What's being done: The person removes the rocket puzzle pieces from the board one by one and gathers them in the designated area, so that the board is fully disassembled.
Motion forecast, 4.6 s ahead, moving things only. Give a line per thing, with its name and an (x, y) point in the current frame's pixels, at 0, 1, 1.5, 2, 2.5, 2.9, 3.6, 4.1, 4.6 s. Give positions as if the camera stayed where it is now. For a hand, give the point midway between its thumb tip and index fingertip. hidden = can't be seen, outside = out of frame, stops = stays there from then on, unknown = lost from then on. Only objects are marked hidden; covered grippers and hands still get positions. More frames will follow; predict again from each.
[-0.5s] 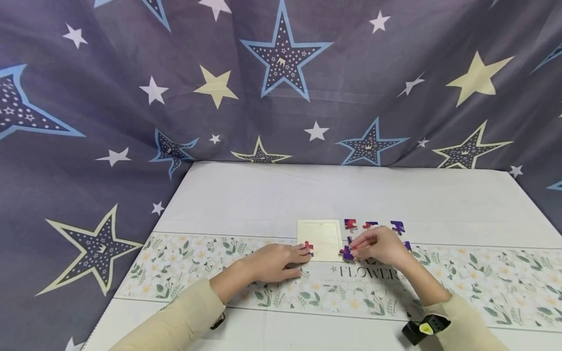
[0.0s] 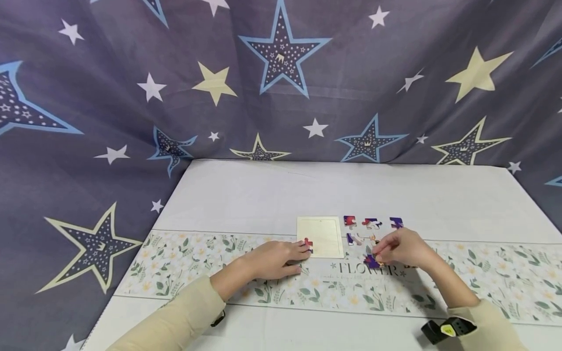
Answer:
purple and red puzzle piece: (373, 261) (383, 260) (388, 260) stops
right hand: (369, 257) (381, 256) (372, 249) (335, 244) (311, 247) (311, 247) (310, 247) (307, 245) (306, 240)

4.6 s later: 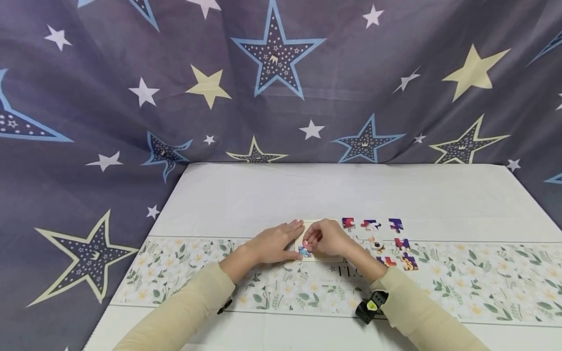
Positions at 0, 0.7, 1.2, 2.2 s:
blue and red corner puzzle piece: (306, 250) (306, 250) (318, 250) (357, 262)
right hand: (304, 243) (301, 242) (313, 241) (347, 252)

